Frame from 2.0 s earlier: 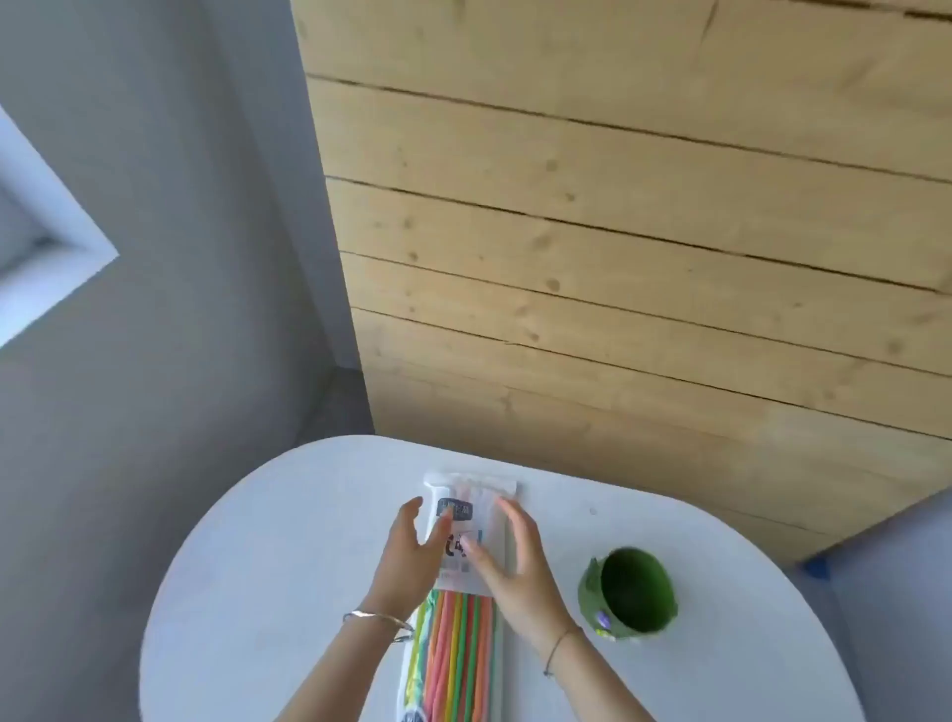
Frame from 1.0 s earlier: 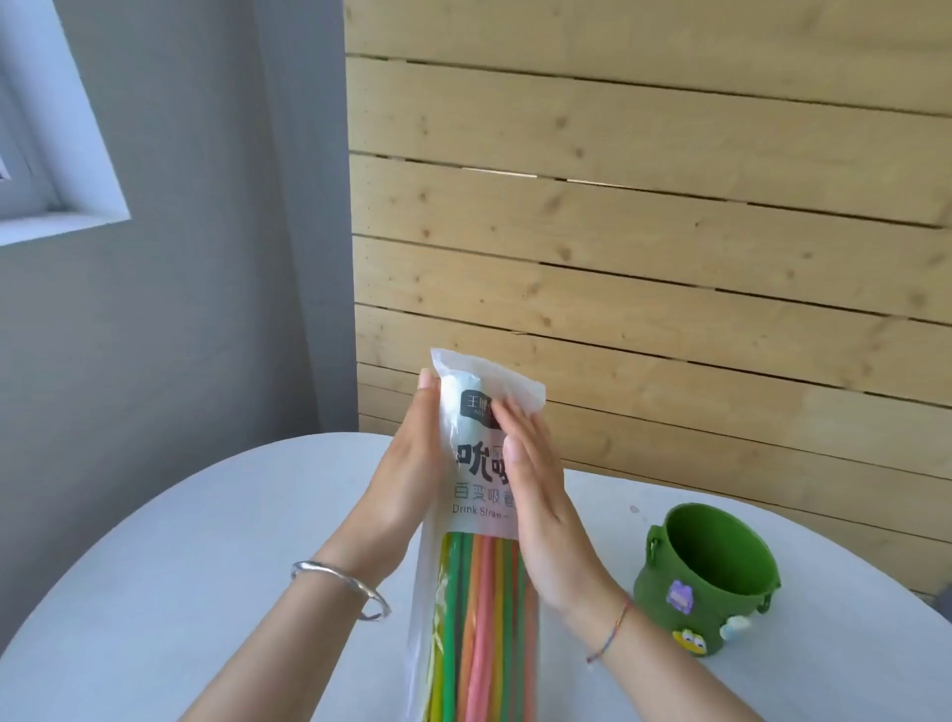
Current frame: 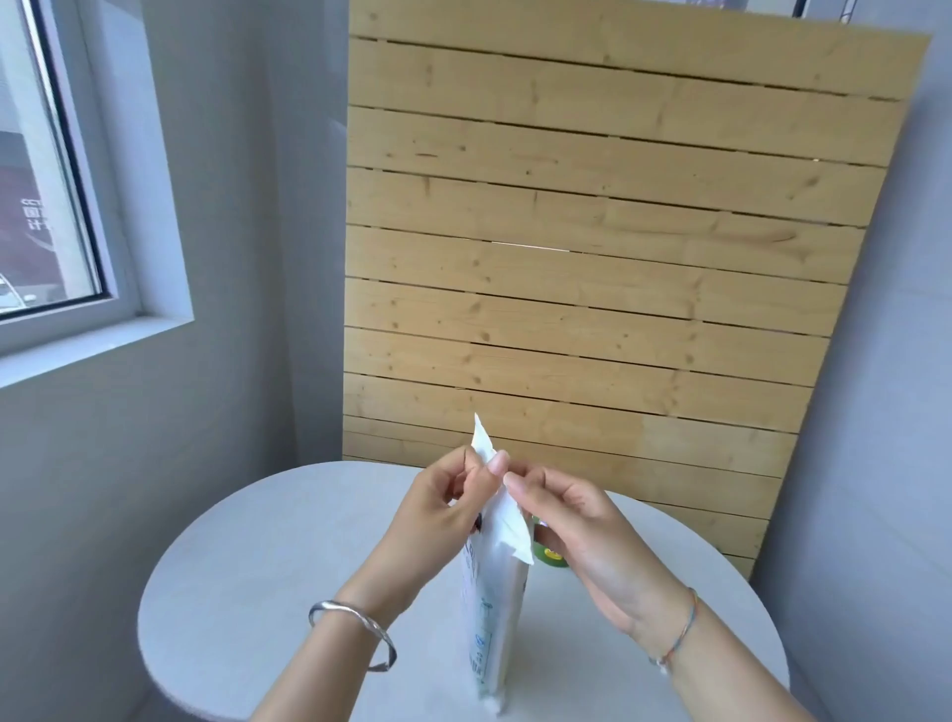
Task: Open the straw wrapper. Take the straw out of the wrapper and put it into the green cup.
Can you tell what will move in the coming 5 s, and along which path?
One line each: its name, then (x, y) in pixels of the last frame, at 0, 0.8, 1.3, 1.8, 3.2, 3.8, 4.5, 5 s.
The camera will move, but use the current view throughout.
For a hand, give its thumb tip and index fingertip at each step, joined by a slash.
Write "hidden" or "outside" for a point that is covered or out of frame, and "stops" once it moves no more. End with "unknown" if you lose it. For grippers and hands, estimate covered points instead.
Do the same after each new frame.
plastic straw bag: (497, 581) (488, 564) (412, 479) (377, 434) (419, 505) (423, 488) (430, 488) (409, 504)
bunch of green and yellow straws: hidden hidden hidden hidden (604, 466) (617, 448) (592, 451) (592, 451)
left hand: (511, 451)/(475, 499) (458, 443)/(446, 495) (379, 415)/(455, 453) (483, 461)/(447, 448) (475, 474)/(486, 470) (479, 467)/(484, 465) (494, 469)/(497, 466) (475, 475)/(486, 471)
right hand: (498, 480)/(507, 524) (542, 441)/(539, 470) (450, 444)/(449, 448) (534, 486)/(492, 475) (605, 446)/(579, 467) (622, 422)/(610, 450) (578, 463)/(575, 482) (560, 469)/(558, 482)

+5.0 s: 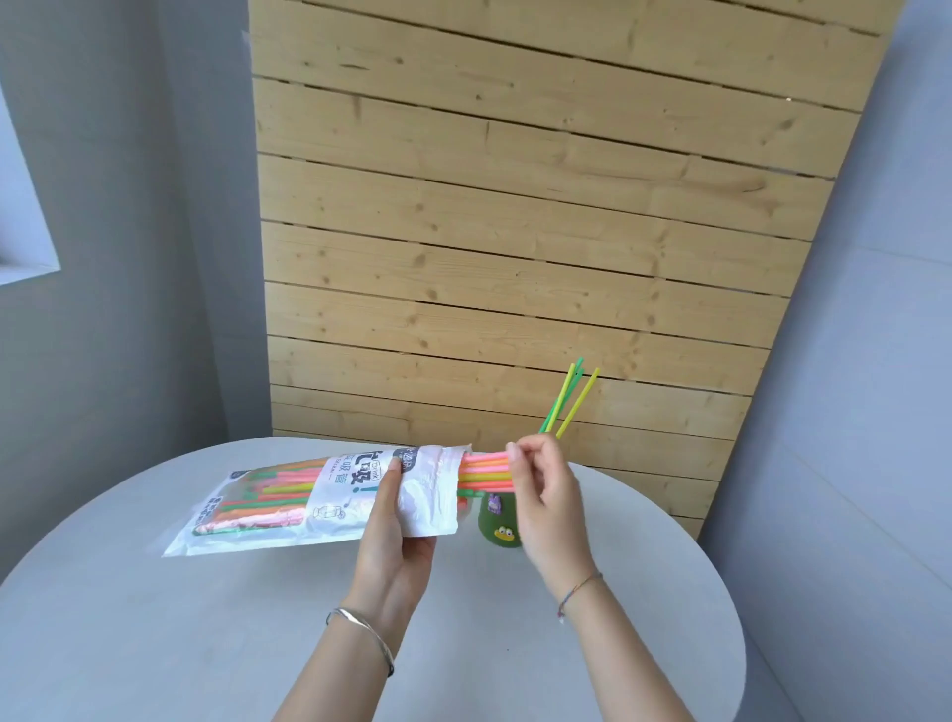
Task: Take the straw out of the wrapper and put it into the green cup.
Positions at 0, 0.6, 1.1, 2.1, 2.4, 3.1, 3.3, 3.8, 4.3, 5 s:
plastic straw bag: (320, 499) (317, 504) (318, 507) (300, 505) (284, 503) (310, 491) (310, 489) (333, 493) (307, 507) (336, 502)
bunch of pink, orange and green straws: (473, 470) (491, 461) (566, 462) (636, 419) (673, 362) (563, 429) (567, 430) stops
bunch of purple, green and pink straws: hidden hidden hidden hidden hidden hidden hidden (484, 471) (497, 464) (583, 464)
left hand: (411, 455)/(425, 449) (407, 467)/(420, 463) (403, 465)/(417, 459) (383, 457)/(387, 454) (368, 457)/(372, 456) (392, 457)/(397, 456) (396, 455)/(399, 453) (421, 467)/(422, 463) (396, 464)/(404, 462) (426, 475)/(428, 473)
right hand: (510, 446)/(508, 462) (561, 425)/(561, 445) (596, 422)/(575, 446) (589, 395)/(567, 419) (628, 350)/(605, 376) (543, 411)/(549, 431) (546, 415)/(566, 418) (504, 447)/(495, 471) (559, 437)/(561, 456) (530, 438)/(521, 463)

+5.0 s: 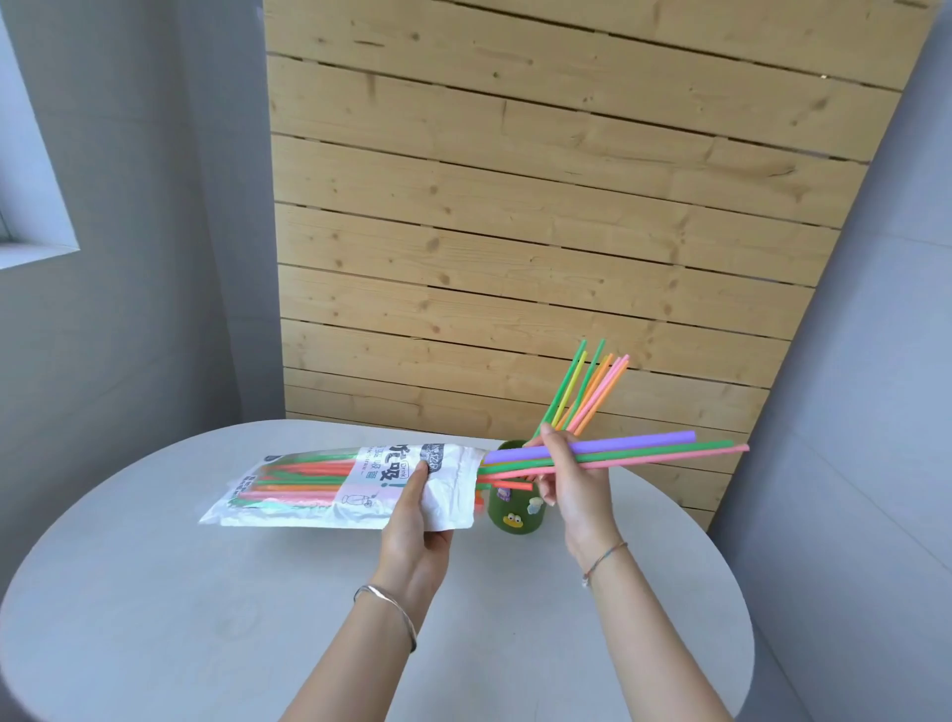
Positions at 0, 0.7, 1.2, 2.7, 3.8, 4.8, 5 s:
plastic straw bag: (347, 485) (321, 479) (321, 477) (330, 482) (327, 470) (327, 464) (329, 461)
bunch of purple, green and pink straws: (595, 454) (579, 398) (562, 413) (550, 411) (550, 411) hidden hidden
bunch of green and coral straws: hidden hidden hidden (491, 461) (656, 391) (581, 421) (589, 421)
left hand: (435, 461)/(438, 458) (406, 446)/(410, 444) (407, 445)/(415, 443) (414, 448)/(426, 440) (411, 436)/(418, 435) (414, 433)/(418, 427) (422, 440)/(429, 434)
right hand: (541, 426)/(531, 451) (537, 407)/(546, 424) (546, 397)/(575, 404) (546, 432)/(539, 451) (661, 359)/(627, 393) (580, 399)/(603, 413) (535, 435)/(526, 447)

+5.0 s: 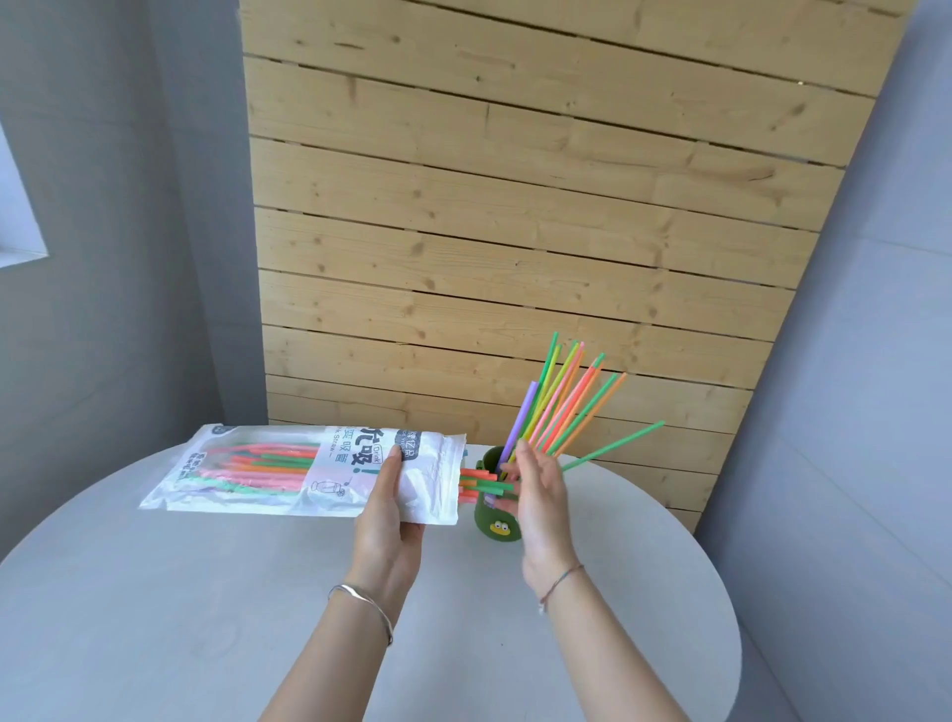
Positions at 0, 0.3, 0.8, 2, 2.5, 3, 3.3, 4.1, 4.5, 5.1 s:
plastic straw bag: (309, 472) (305, 478) (322, 489) (304, 488) (304, 486) (305, 488) (307, 489) (306, 464) (367, 390) (298, 474)
bunch of green and coral straws: hidden (467, 483) (479, 479) (632, 366) (569, 400) (561, 396) (566, 399) (568, 414) hidden hidden
left hand: (406, 448)/(413, 442) (403, 452)/(413, 449) (412, 459)/(423, 452) (392, 450)/(394, 447) (393, 450)/(391, 448) (395, 452)/(397, 449) (395, 451)/(395, 448) (409, 446)/(418, 441) (479, 467)/(464, 442) (388, 447)/(401, 442)
right hand: (521, 441)/(511, 453) (478, 464)/(476, 477) (492, 450)/(482, 471) (640, 326)/(618, 361) (543, 396)/(556, 411) (564, 351)/(577, 379) (577, 352)/(624, 289) (497, 431)/(512, 417) (520, 467)/(472, 452) (523, 445)/(516, 461)

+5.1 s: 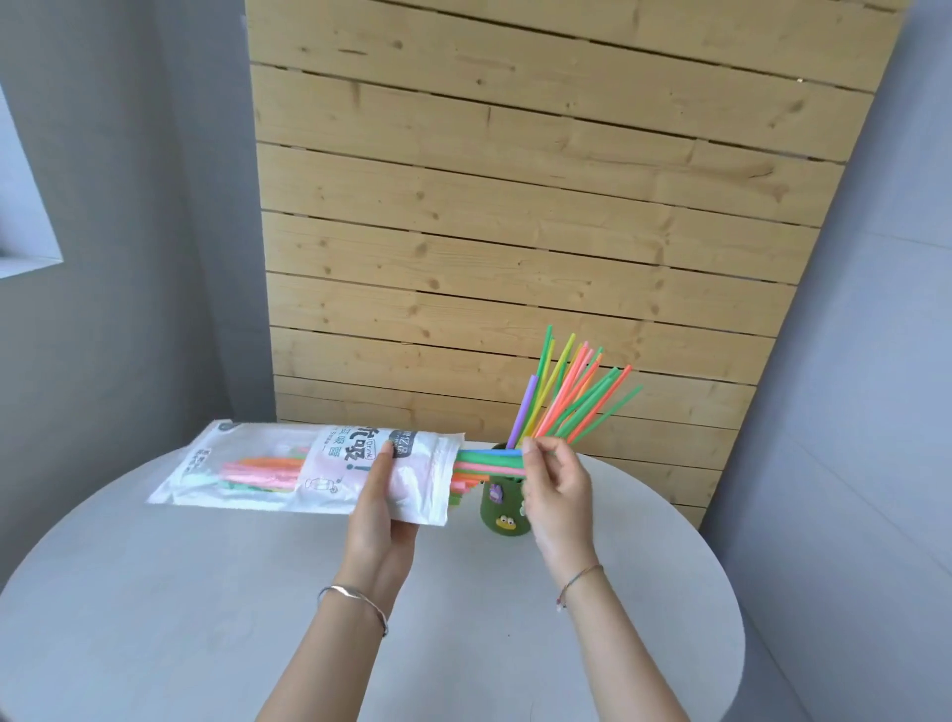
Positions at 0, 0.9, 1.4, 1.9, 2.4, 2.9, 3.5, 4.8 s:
plastic straw bag: (309, 470) (340, 479) (323, 485) (318, 482) (323, 481) (320, 477) (345, 432) (315, 488)
bunch of green, pink and blue straws: (473, 463) (565, 468) (634, 423) (581, 391) (541, 407) (549, 409) stops
left hand: (396, 443)/(409, 438) (423, 460)/(432, 450) (407, 458)/(417, 455) (401, 449)/(412, 458) (397, 450)/(413, 462) (403, 449)/(403, 453) (460, 453)/(458, 448) (387, 460)/(386, 454)
right hand: (528, 441)/(521, 456) (535, 438)/(531, 450) (598, 400)/(595, 422) (553, 388)/(562, 416) (530, 378)/(554, 417) (558, 391)/(601, 379) (490, 455)/(466, 453) (571, 430)/(567, 447)

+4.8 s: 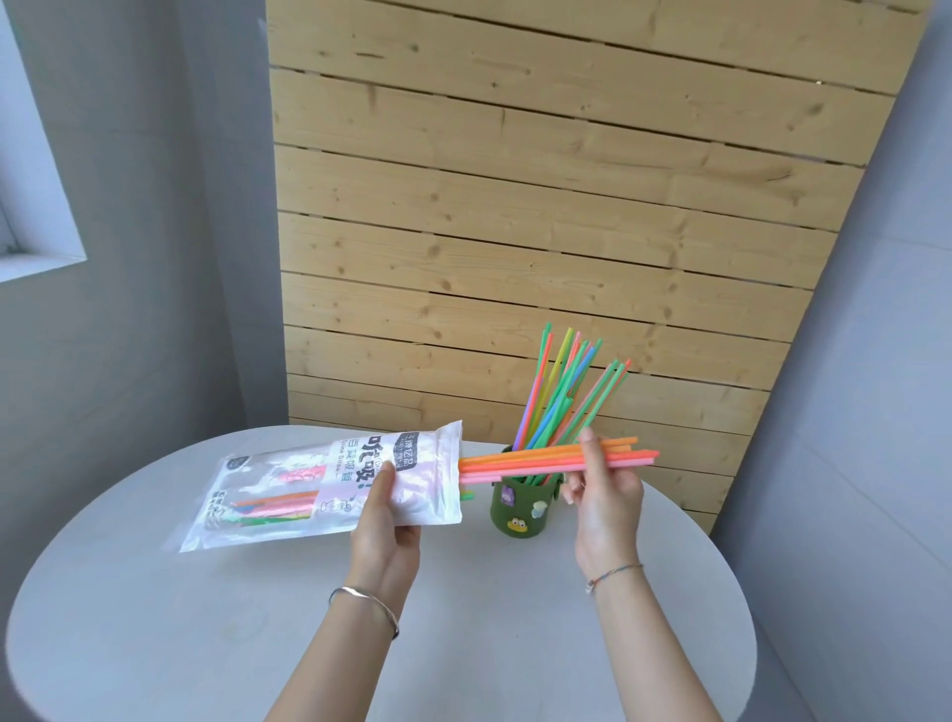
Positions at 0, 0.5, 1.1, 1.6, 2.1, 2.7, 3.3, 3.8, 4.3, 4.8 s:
plastic straw bag: (327, 485) (350, 483) (334, 479) (336, 476) (335, 477) (323, 459) (334, 442) (317, 477) stops
bunch of mostly orange straws: (521, 463) (594, 445) (573, 393) (550, 411) (554, 412) (550, 407) (550, 407) (550, 407) (550, 407) hidden
bunch of mostly pink straws: hidden hidden hidden hidden hidden hidden (478, 511) (482, 479) (613, 436) (559, 398)
left hand: (398, 459)/(398, 453) (422, 465)/(422, 459) (409, 455)/(407, 452) (407, 453)/(403, 451) (409, 453)/(406, 448) (409, 451)/(410, 452) (420, 457)/(410, 455) (396, 465)/(398, 470) (397, 461)/(393, 463) (397, 454)/(396, 452)
right hand: (582, 432)/(578, 449) (560, 425)/(550, 450) (543, 394)/(556, 418) (530, 388)/(548, 412) (564, 362)/(576, 335) (515, 453)/(499, 450) (495, 488)/(485, 496) (539, 456)/(538, 467) (622, 406)/(600, 435) (543, 376)/(567, 411)

